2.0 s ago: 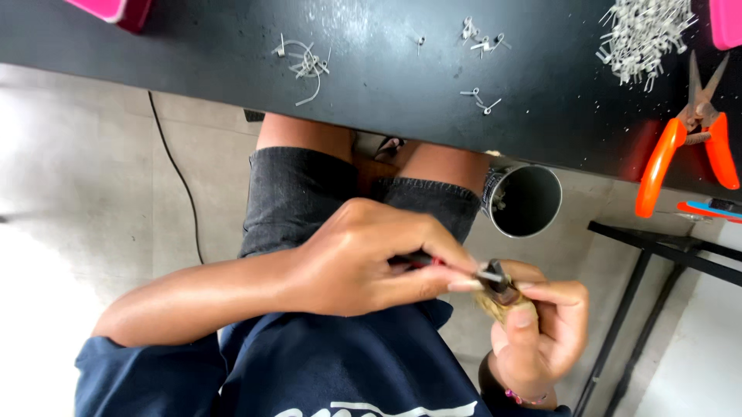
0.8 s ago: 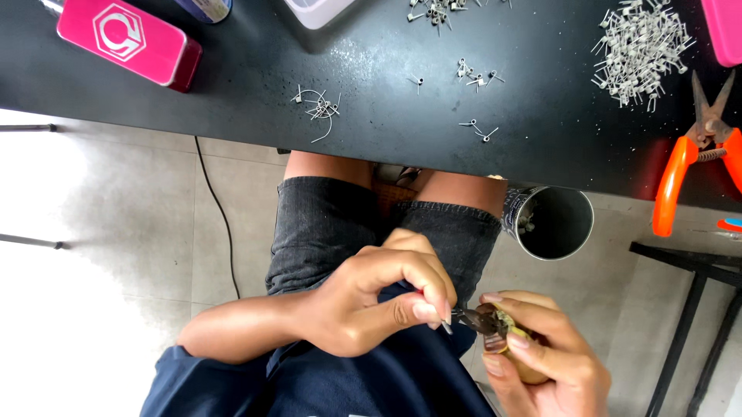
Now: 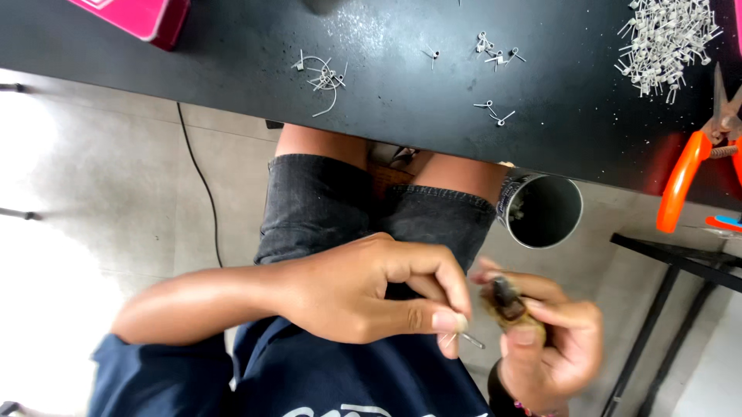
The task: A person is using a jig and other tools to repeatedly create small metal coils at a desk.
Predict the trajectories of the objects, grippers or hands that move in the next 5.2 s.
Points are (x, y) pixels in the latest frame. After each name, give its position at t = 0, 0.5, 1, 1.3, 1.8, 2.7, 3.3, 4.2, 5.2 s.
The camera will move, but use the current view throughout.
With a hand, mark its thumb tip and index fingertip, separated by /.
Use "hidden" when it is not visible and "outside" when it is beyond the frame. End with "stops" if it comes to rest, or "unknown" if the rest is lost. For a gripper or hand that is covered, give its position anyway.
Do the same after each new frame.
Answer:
red and black coil jig: (466, 337) (418, 267) (425, 257) (428, 253) (496, 260) (422, 275) (428, 338) (440, 319) (449, 306)
yellow-handled pliers: (510, 307) (496, 318) (490, 310) (488, 304) (483, 308) (499, 322) outside outside (536, 377)
small wire coil: (460, 335) hidden hidden hidden (494, 270) hidden hidden hidden (473, 357)
left hand: (459, 319)/(462, 308) (471, 291)/(465, 296) (477, 268)/(473, 274) (477, 262)/(471, 267) (484, 256)/(475, 271) (479, 288)/(473, 291) (446, 407)/(469, 362) (460, 366)/(485, 356) (467, 359)/(500, 345)
right hand: (530, 333)/(540, 314) (510, 337)/(522, 321) (497, 335)/(521, 323) (494, 330)/(518, 318) (487, 330)/(513, 317) (520, 340)/(530, 320) outside (484, 374)/outside (492, 353)/(529, 350)

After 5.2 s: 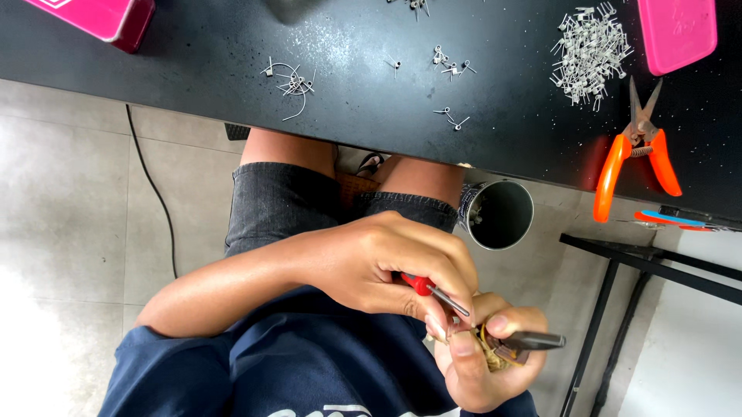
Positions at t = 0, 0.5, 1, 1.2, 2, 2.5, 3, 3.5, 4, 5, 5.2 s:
red and black coil jig: (423, 286) (416, 285) (412, 285) (404, 283) (520, 122) (382, 199) (370, 203) (384, 210) (422, 272) (459, 215) (460, 207)
yellow-handled pliers: (503, 347) (496, 345) (491, 342) (488, 329) (415, 269) (411, 268) (411, 268) (411, 268) (405, 262) (399, 255) (398, 263)
small wire coil: (446, 338) (437, 336) (428, 334) (444, 294) (508, 136) (547, 39) stops
small wire coil: (458, 126) (458, 126) (458, 126) (458, 126) (458, 126) (458, 126) (458, 126) (460, 166) (473, 276) (451, 218) (452, 213)
left hand: (442, 332)/(470, 317) (437, 320)/(455, 317) (431, 309)/(452, 313) (429, 311)/(452, 308) (567, 137)/(593, 91) (428, 197)/(445, 175) (409, 200)/(427, 188) (421, 212)/(436, 196) (434, 276)/(444, 269) (445, 215)/(439, 236) (445, 207)/(443, 221)
right hand: (463, 335)/(496, 329) (463, 339)/(491, 326) (443, 334)/(484, 327) (461, 374)/(486, 313) (409, 250)/(414, 230) (509, 180)/(501, 171) (473, 124)/(474, 128) (459, 175)/(460, 177) (460, 283)/(479, 279) (389, 253)/(403, 253) (392, 274)/(397, 245)

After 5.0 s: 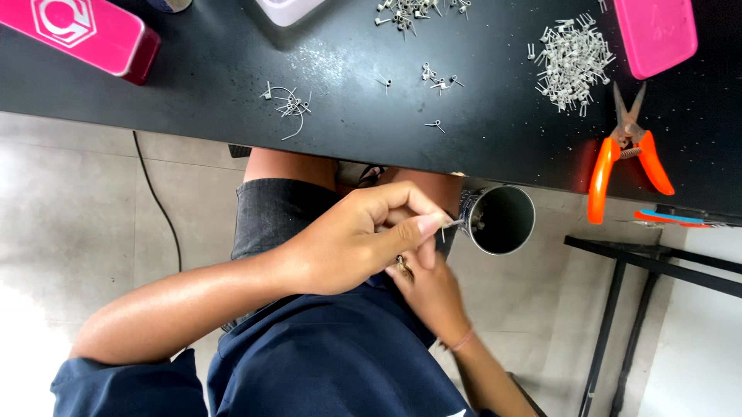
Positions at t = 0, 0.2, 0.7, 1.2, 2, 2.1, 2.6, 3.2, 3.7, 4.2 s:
red and black coil jig: (453, 224) (454, 216) (462, 220) (456, 216) (406, 220) (446, 220) (453, 218) stops
yellow-handled pliers: (401, 264) (401, 272) (480, 280) (469, 266) (467, 269) (464, 274) (466, 269) (468, 269) (463, 276) (466, 275)
left hand: (439, 224)/(436, 244) (439, 217)/(439, 230) (447, 225)/(445, 227) (440, 222)/(440, 224) (425, 222)/(430, 209) (428, 224)/(425, 231) (429, 232)/(452, 224) (429, 232)/(451, 230) (429, 233)/(438, 247) (428, 235)/(442, 241)
right hand: (391, 262)/(405, 262) (395, 283)/(400, 254) (489, 292)/(500, 278) (470, 282)/(485, 277) (469, 288)/(485, 278) (472, 286)/(483, 275) (461, 285)/(483, 279) (457, 283)/(478, 281) (473, 289)/(484, 281) (476, 290)/(488, 283)

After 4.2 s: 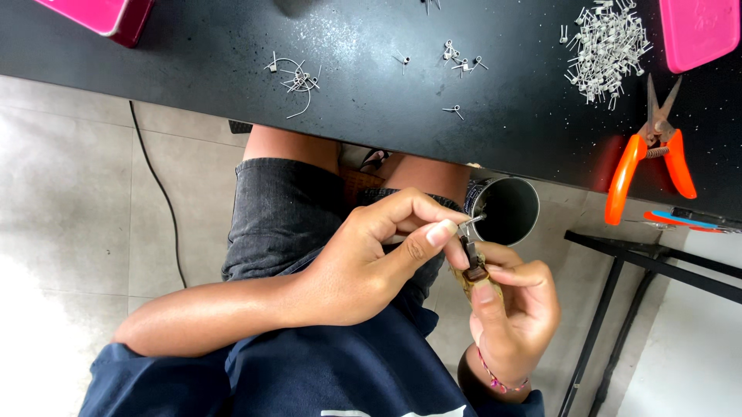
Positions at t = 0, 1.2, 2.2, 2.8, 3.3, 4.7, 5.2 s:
red and black coil jig: (473, 220) (471, 211) (467, 235) (429, 225) (481, 235) (478, 226) (485, 235)
small wire coil: (464, 226) (472, 213) (469, 238) (470, 230) (475, 236) (474, 229) (478, 238)
left hand: (445, 231)/(458, 238) (467, 222)/(466, 192) (450, 233)/(480, 242) (452, 239)/(471, 222) (463, 249)/(463, 228) (457, 222)/(478, 236) (465, 241)/(480, 228)
right hand: (486, 288)/(499, 282) (475, 288)/(499, 288) (483, 293)/(505, 287) (480, 296)/(506, 291) (484, 289)/(505, 285) (483, 289)/(507, 287) (486, 296)/(508, 294)

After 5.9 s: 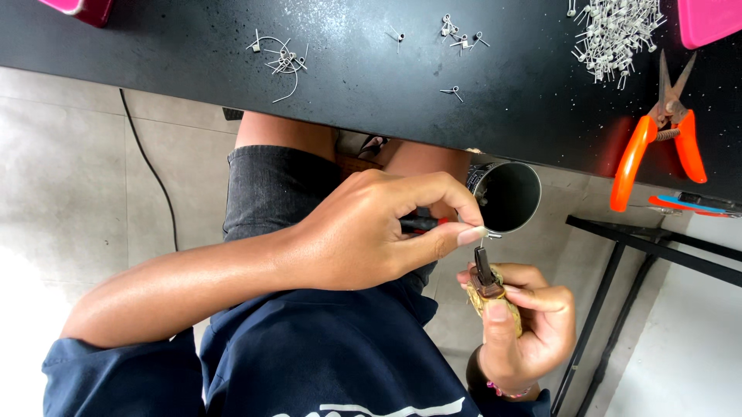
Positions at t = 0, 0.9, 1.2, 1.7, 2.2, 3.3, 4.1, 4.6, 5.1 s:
red and black coil jig: (439, 224) (442, 229) (485, 254) (474, 337) (458, 329) (454, 314) (421, 249) (434, 237) (425, 243)
yellow-handled pliers: (489, 287) (487, 290) (488, 295) (494, 316) (478, 320) (487, 291) (478, 301) (470, 293) (475, 297)
small wire coil: (483, 236) (481, 236) (478, 257) (467, 330) (446, 315) (448, 315) hidden hidden hidden
left hand: (474, 232)/(471, 229) (459, 234)/(469, 233) (464, 262)/(469, 256) (449, 320)/(466, 314) (431, 304)/(439, 306) (438, 300)/(456, 258) (471, 264)/(462, 272) (471, 245)/(460, 248) (474, 247)/(462, 251)
right hand: (495, 304)/(513, 299) (498, 302)/(512, 297) (502, 316)/(512, 306) (514, 348)/(520, 323) (480, 347)/(491, 336) (485, 318)/(500, 301) (485, 329)/(504, 321) (472, 319)/(495, 310) (478, 320)/(502, 310)

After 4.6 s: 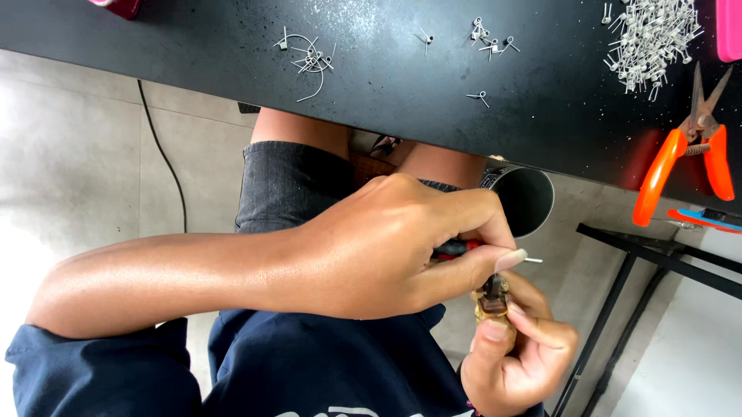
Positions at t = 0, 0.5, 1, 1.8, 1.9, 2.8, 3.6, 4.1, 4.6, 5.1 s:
red and black coil jig: (466, 247) (456, 252) (469, 259) (421, 296) (421, 303) (443, 323) (446, 316) (445, 306) (436, 303) (416, 281)
yellow-handled pliers: (493, 302) (498, 306) (511, 306) (530, 334) (543, 370) outside (545, 408) (536, 376) (524, 367) (492, 323)
small wire coil: hidden hidden hidden hidden hidden hidden (475, 366) (458, 354) (445, 351) (487, 300)
left hand: (506, 258)/(493, 260) (509, 260)/(494, 262) (514, 269)/(503, 273) (457, 344)/(494, 311) (451, 367)/(484, 330) (479, 372)/(492, 348) (464, 352)/(487, 352) (463, 339)/(490, 338) (453, 330)/(471, 337) (475, 293)/(485, 292)
right hand: (495, 329)/(517, 321) (500, 331)/(524, 322) (511, 334)/(534, 324) (559, 341)/(555, 310) (554, 365)/(551, 317) (487, 368)/(535, 407) (483, 370)/(525, 372) (480, 350)/(513, 344) (460, 345)/(503, 342) (427, 253)/(445, 233)

